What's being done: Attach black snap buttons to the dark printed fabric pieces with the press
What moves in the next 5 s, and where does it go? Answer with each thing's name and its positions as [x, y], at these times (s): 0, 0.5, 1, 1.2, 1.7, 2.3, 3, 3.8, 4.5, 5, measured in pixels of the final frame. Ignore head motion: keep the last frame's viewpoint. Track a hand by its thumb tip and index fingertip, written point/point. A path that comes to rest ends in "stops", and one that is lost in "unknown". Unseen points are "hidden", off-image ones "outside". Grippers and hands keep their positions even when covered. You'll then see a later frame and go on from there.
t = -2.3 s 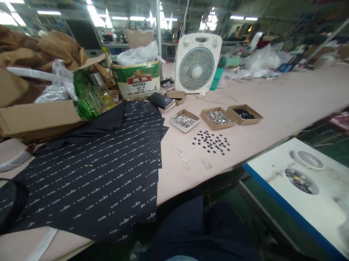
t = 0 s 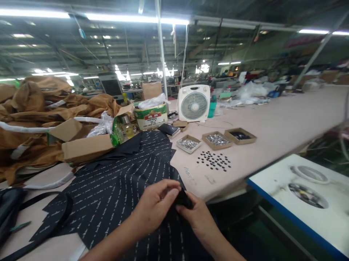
dark printed fabric piece: [139, 203] [200, 234] [210, 224] [222, 233] [234, 254] [244, 257] [264, 232] [237, 230] [236, 227] [232, 220]
left hand: [177, 191]/[182, 189] [212, 193]/[214, 168] [200, 161]/[194, 161] [201, 165]/[210, 142] [212, 213]/[207, 212] [218, 215]/[213, 211] [236, 233]/[224, 227] [223, 250]/[224, 248] [230, 254]/[227, 244] [229, 247]/[229, 241]
right hand: [177, 207]/[173, 194] [215, 178]/[204, 159] [229, 197]/[225, 195] [231, 202]/[223, 197] [234, 216]/[234, 214] [234, 225]/[228, 214] [247, 204]/[239, 201] [226, 171]/[226, 173] [225, 172]/[222, 171] [226, 173]/[222, 173]

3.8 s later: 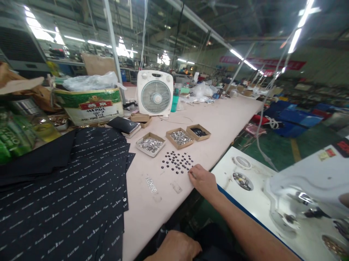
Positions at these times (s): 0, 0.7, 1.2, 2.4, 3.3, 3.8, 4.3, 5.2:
dark printed fabric piece: [204, 246] [207, 248] [206, 253] outside outside outside outside outside
black snap button: [189, 170] [186, 172] [187, 173] outside outside hidden hidden hidden
left hand: outside/[190, 260] outside/[193, 256] outside/[196, 260] outside outside outside outside outside
right hand: [191, 173]/[190, 174] [189, 174]/[186, 172] [190, 175]/[186, 175] outside outside outside outside outside

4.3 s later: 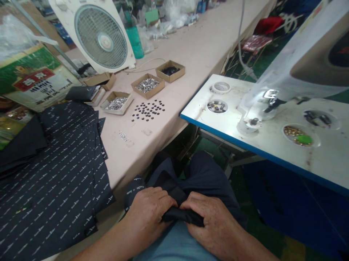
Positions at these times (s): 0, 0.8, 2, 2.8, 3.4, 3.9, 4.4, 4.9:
dark printed fabric piece: [173, 207] [173, 214] [171, 220] [171, 214] [171, 214] [173, 210] stops
black snap button: hidden hidden [177, 240] [181, 218] [182, 234] [181, 216] stops
left hand: [173, 211]/[175, 211] [167, 225]/[174, 224] [171, 241]/[174, 241] [168, 232]/[175, 231] [163, 224]/[168, 223] [166, 228]/[175, 218] [168, 227]/[177, 219] [169, 228]/[178, 220]
right hand: [194, 223]/[179, 218] [182, 208]/[192, 231] [184, 247]/[178, 248] [190, 218]/[188, 229] [192, 229]/[186, 234] [190, 216]/[185, 223] [191, 220]/[191, 227] [192, 217]/[189, 225]

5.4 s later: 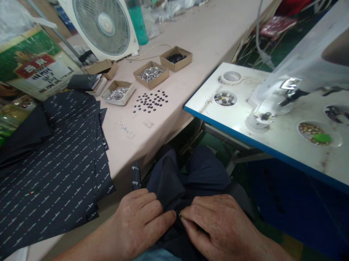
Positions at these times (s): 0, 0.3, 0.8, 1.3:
right hand: [188, 216]/[190, 228] [187, 219]/[191, 231] [191, 222]/[186, 227] [192, 235]/[186, 221]

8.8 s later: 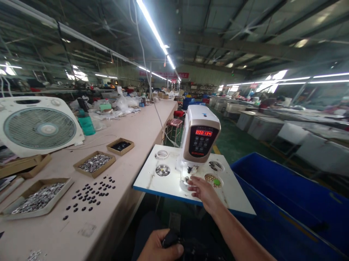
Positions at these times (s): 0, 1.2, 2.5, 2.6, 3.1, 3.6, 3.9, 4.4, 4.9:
dark printed fabric piece: [188, 245] [192, 205] [190, 200] [190, 199] [188, 195] stops
left hand: [183, 244]/[182, 247] [191, 183]/[190, 185] unknown
right hand: [190, 179]/[189, 180] [192, 183]/[192, 187] [190, 174]/[188, 176] [190, 174]/[189, 178] [190, 175]/[190, 180] [190, 176]/[189, 179] stops

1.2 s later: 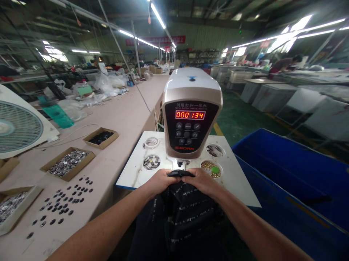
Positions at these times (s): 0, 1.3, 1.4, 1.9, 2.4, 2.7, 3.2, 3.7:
dark printed fabric piece: [183, 207] [182, 198] [182, 197] [180, 191] stops
right hand: [183, 179]/[184, 182] [182, 166]/[180, 168] [182, 166]/[181, 171] [182, 167]/[184, 172] [182, 167]/[182, 170] stops

